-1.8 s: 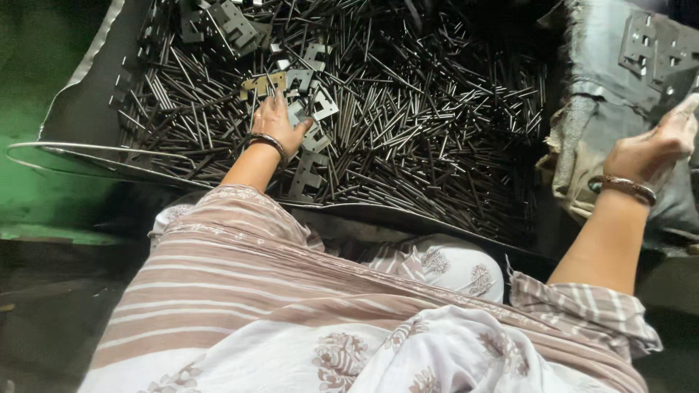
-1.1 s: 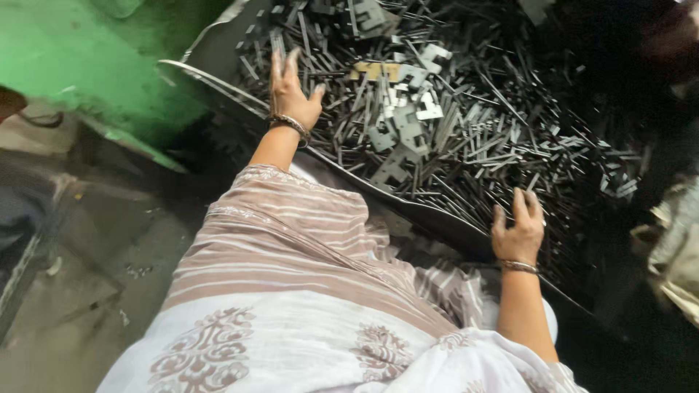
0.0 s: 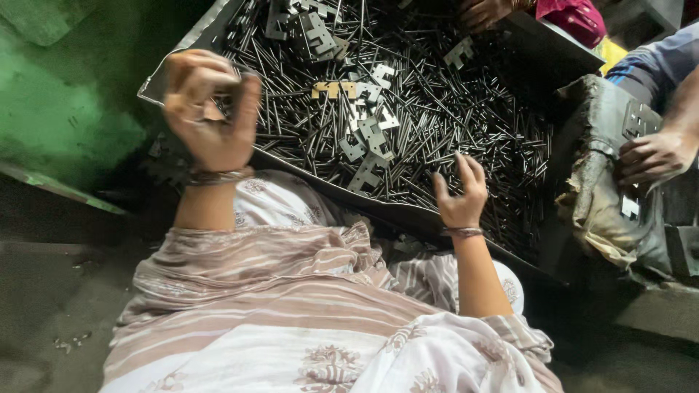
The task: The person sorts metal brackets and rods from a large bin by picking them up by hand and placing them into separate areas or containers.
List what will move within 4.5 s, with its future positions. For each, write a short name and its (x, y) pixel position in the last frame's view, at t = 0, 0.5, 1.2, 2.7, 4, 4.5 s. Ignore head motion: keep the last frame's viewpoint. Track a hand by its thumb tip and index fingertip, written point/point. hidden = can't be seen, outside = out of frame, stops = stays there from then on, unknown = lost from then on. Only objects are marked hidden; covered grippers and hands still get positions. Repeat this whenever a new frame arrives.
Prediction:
U-shaped wire hook: (218, 82) (399, 192) (555, 176) (414, 128) (401, 105) (461, 135)
left hand: (256, 76)/(238, 89) (393, 190)/(392, 184) (331, 155)/(328, 135) (312, 153)/(307, 150) (321, 148)/(316, 146) (325, 148)/(318, 148)
right hand: (439, 175)/(458, 153) (379, 195)/(380, 147) (547, 165)/(548, 168) (384, 133)/(401, 109) (368, 102)/(386, 83) (455, 123)/(458, 119)

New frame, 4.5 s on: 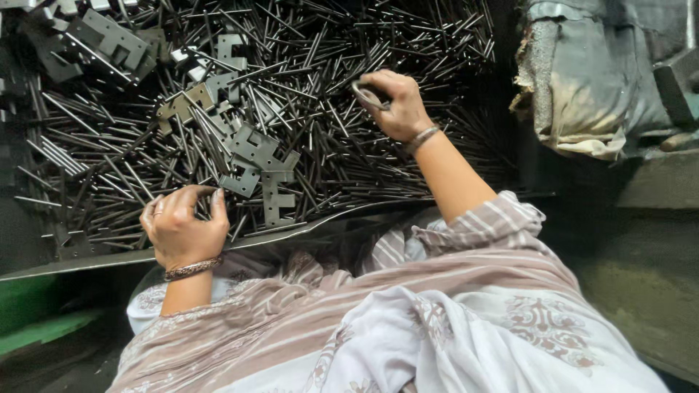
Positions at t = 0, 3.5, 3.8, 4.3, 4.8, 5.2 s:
U-shaped wire hook: (369, 96) hidden (415, 36) (273, 178) (110, 137) (110, 137)
left hand: (218, 193)/(209, 197) (212, 192)/(209, 196) (220, 188)/(211, 191) (223, 180)/(210, 182) (215, 175)/(205, 182) (209, 175)/(198, 178)
right hand: (353, 90)/(356, 79) outside/(477, 2) (410, 20)/(400, 24) (258, 196)/(244, 162) (284, 80)/(264, 41) (395, 93)/(382, 73)

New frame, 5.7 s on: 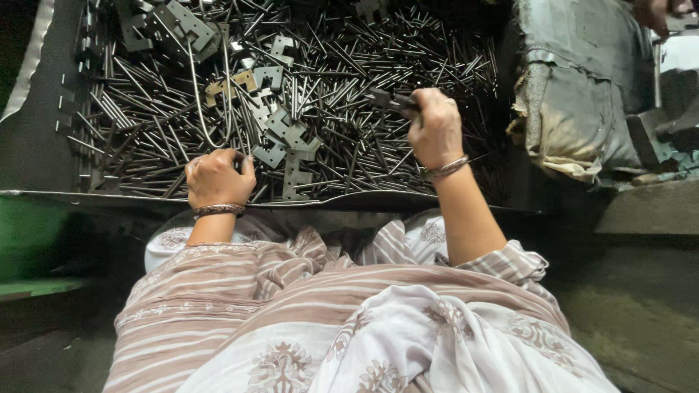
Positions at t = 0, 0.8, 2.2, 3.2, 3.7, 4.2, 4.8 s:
notched metal bracket: (297, 177) (297, 177) (297, 177) (297, 177) (297, 177) (331, 176) (391, 162)
dark notched metal brackets: (391, 102) (342, 160) (290, 151) (500, 69) (552, 79) (599, 88) (599, 88)
bunch of grey metal brackets: (286, 129) (286, 129) (286, 129) (286, 129) (282, 114) (270, 126) (278, 155)
left hand: (250, 158)/(240, 160) (245, 157)/(228, 134) (254, 156)/(258, 141) (280, 116)/(241, 101) (287, 118)/(278, 106) (271, 131)/(271, 125) (259, 161)/(271, 154)
right hand: (411, 112)/(413, 100) (349, 176)/(361, 144) (371, 162)/(373, 151) (504, 90)/(503, 70) (538, 71)/(564, 38) (339, 188)/(352, 161) (391, 164)/(393, 157)

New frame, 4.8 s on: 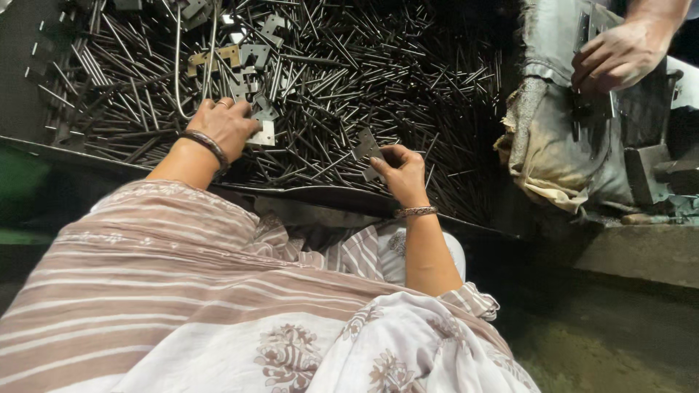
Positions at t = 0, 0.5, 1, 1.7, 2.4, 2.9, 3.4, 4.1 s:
notched metal bracket: (369, 153) (373, 147) (336, 171) (524, 146) (581, 119) (586, 135) hidden hidden
bunch of grey metal brackets: (260, 131) (233, 112) (329, 162) (519, 150) (581, 121) (587, 133) hidden hidden
left hand: (240, 134)/(255, 130) (228, 92)/(238, 91) (308, 127)/(323, 116) (273, 132)/(251, 93) (271, 122)/(244, 84) (213, 132)/(175, 105) (206, 118)/(179, 90) (208, 99)/(181, 85)
right hand: (372, 159)/(376, 153) (379, 152)/(381, 138) (336, 181)/(338, 148) (521, 151)/(534, 137) (553, 130)/(564, 119) (423, 153)/(431, 140) (420, 160)/(422, 152) (415, 158)/(417, 152)

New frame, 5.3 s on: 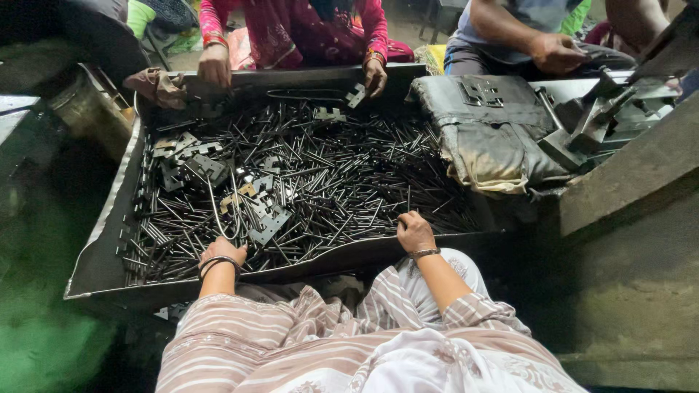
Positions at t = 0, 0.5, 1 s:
left hand: (248, 247)/(225, 244) (263, 226)/(229, 219) (312, 222)/(280, 215)
right hand: (399, 222)/(399, 218) (390, 206)/(391, 209) (388, 211)/(390, 213)

